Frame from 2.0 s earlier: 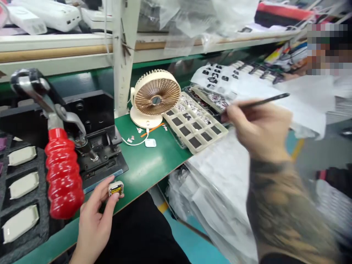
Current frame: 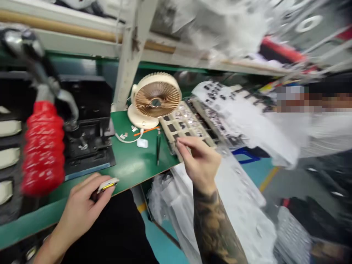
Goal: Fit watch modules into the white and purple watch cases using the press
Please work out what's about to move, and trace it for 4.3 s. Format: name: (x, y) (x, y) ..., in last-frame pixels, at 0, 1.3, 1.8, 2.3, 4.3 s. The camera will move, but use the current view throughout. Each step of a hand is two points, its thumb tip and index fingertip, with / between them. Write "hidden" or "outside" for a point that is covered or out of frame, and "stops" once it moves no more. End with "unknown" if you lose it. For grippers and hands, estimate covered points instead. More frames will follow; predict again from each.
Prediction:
white watch case with module: (108, 185) hidden hidden (96, 176) (89, 193)
right hand: (173, 143)/(171, 141) (199, 195)/(196, 187) (251, 221)/(256, 227) (174, 181)/(176, 176) (100, 151)/(94, 125)

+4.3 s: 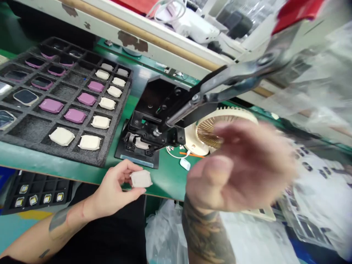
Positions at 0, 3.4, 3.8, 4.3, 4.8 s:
black tweezers: hidden (203, 195) (180, 197) (169, 185) (168, 187)
white watch case with module: (5, 119) hidden (149, 166) stops
right hand: (205, 158)/(189, 132) (217, 194)/(216, 188) (173, 183)/(176, 178) (156, 175)/(159, 172) (158, 175)/(162, 172)

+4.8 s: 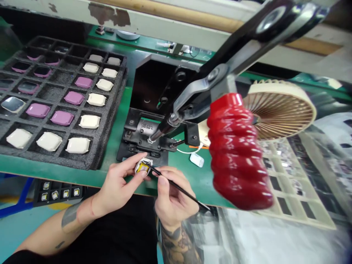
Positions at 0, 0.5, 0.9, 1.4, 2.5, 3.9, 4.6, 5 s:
black tweezers: (176, 186) (188, 192) (179, 191) (176, 178) (168, 181) (218, 180) stops
white watch case with module: (144, 167) (143, 166) (143, 166) (144, 168) (140, 164) hidden (155, 196) (149, 187)
left hand: (146, 174)/(150, 154) (149, 175)/(149, 157) (145, 170)/(147, 153) (145, 173)/(149, 154) (135, 165)/(139, 151) unknown
right hand: (159, 176)/(162, 173) (183, 182)/(177, 178) (161, 180)/(162, 175) (164, 175)/(163, 170) (175, 184)/(169, 181) (284, 144)/(275, 142) (178, 181)/(171, 179) (154, 176)/(151, 172)

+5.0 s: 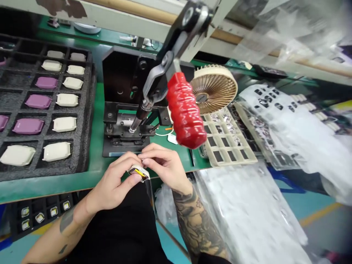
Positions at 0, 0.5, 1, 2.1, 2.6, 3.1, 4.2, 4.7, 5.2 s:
red-handled press lever: (185, 111) (185, 111) (185, 111) (185, 111) (185, 111) (185, 111) (185, 111) (185, 111) outside
white watch case with module: (139, 172) (133, 163) (139, 166) hidden hidden (137, 162) (124, 158) (124, 159) (122, 161)
white watch back cover: hidden hidden hidden hidden hidden (313, 256) (123, 156) (125, 157) (122, 159)
left hand: (142, 174)/(144, 175) (137, 167)/(139, 166) (141, 169)/(145, 164) unknown
right hand: (141, 161)/(138, 158) (140, 153)/(137, 156) (152, 153)/(152, 152) (233, 215)/(233, 204) unknown

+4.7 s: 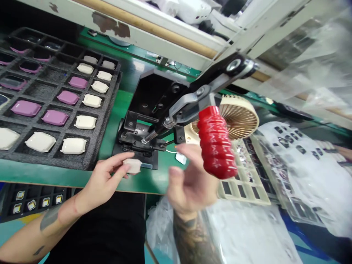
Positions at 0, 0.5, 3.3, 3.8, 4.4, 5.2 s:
black tweezers: hidden hidden (196, 164) (198, 188) (168, 182) (149, 168)
red-handled press lever: (217, 143) outside (218, 143) stops
white watch case with module: (3, 101) (3, 101) hidden hidden (133, 163) (131, 161)
left hand: (130, 165)/(135, 156) (131, 174)/(131, 164) unknown
right hand: (166, 160)/(167, 147) (172, 131)/(175, 118) (195, 174)/(193, 164) (180, 176)/(185, 174) (156, 175)/(159, 173) (136, 171)/(136, 167)

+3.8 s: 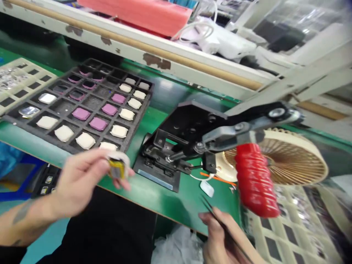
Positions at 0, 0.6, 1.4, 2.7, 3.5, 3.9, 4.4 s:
black tweezers: (227, 231) (184, 213) (166, 190) (169, 200) (176, 221) (175, 216) (190, 217)
white watch case with module: hidden (152, 179) (151, 176) (146, 176) stops
right hand: (204, 209)/(211, 208) (176, 198)/(179, 198) (155, 188)/(157, 183) (157, 202)/(162, 194) (162, 202)/(164, 195) (162, 197)/(162, 191) (179, 207)/(181, 201)

